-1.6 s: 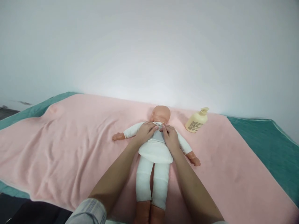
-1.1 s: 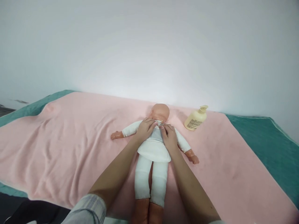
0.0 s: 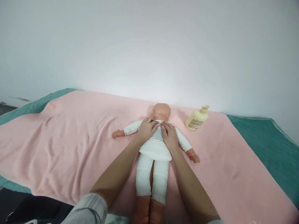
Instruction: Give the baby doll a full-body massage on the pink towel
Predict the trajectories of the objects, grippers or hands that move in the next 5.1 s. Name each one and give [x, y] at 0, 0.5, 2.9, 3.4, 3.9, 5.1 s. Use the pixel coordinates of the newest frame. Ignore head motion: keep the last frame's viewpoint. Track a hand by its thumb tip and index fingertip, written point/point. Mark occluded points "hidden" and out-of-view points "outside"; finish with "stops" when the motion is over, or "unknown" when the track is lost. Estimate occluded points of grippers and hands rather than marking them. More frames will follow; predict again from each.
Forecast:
left hand: [159, 124]/[160, 123] [157, 123]/[159, 122] [156, 139]/[156, 145] [156, 134]/[156, 141] [158, 131]/[156, 139] [160, 129]/[162, 129]
right hand: [163, 126]/[159, 124] [166, 127]/[161, 124] [166, 141]/[160, 144] [167, 141]/[161, 142] [168, 138]/[162, 139] [163, 127]/[159, 128]

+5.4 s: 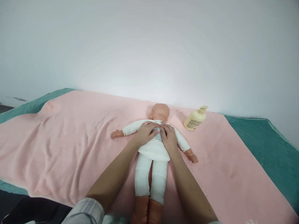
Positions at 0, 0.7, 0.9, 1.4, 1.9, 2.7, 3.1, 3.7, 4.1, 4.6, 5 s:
left hand: [159, 130]/[161, 127] [159, 130]/[160, 126] [158, 129]/[160, 126] [154, 136]/[153, 141] [157, 151]/[146, 153] [155, 156]/[156, 152] [156, 153]/[156, 150] [156, 149]/[156, 147] [158, 144]/[156, 143] [157, 141]/[156, 142] [156, 136]/[155, 140]
right hand: [163, 128]/[159, 126] [161, 128]/[158, 124] [162, 128]/[158, 124] [171, 147]/[163, 146] [163, 153]/[155, 154] [163, 150]/[156, 150] [161, 150]/[156, 148] [161, 148]/[158, 146] [161, 148]/[159, 144] [162, 148]/[159, 142] [165, 143]/[161, 141]

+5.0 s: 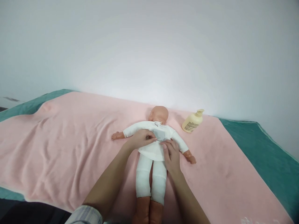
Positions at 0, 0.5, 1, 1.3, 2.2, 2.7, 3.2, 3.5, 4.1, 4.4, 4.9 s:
left hand: [156, 138]/[155, 142] [156, 125]/[158, 130] [157, 124]/[159, 129] [158, 126]/[159, 129] [157, 127]/[158, 128] [155, 129]/[158, 133] [154, 163]/[155, 160] [153, 161]/[156, 157] [155, 150]/[156, 149] [157, 148]/[157, 146] [158, 141]/[158, 144]
right hand: [165, 144]/[161, 143] [162, 128]/[159, 133] [163, 127]/[159, 130] [163, 128]/[158, 130] [161, 129]/[157, 127] [170, 136]/[164, 134] [162, 149]/[158, 156] [162, 148]/[158, 154] [164, 144]/[158, 148] [165, 143]/[158, 144] [164, 143]/[158, 142]

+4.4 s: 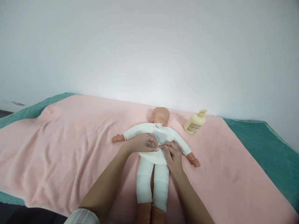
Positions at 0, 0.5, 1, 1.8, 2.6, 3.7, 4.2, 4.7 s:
left hand: [158, 151]/[159, 148] [159, 144]/[159, 147] [159, 134]/[158, 137] [159, 136]/[162, 132] [160, 136]/[160, 129] [159, 158]/[154, 161] unknown
right hand: [166, 146]/[159, 147] [165, 145]/[159, 144] [168, 131]/[163, 133] [164, 131]/[159, 131] [163, 131]/[159, 129] [165, 157]/[158, 160] [163, 154]/[157, 158] [165, 149]/[159, 152]

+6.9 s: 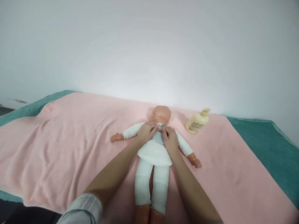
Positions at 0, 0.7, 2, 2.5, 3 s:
right hand: [164, 128]/[160, 132] [164, 129]/[160, 129] [168, 144]/[161, 144] [161, 154]/[156, 159] [162, 150]/[156, 153]

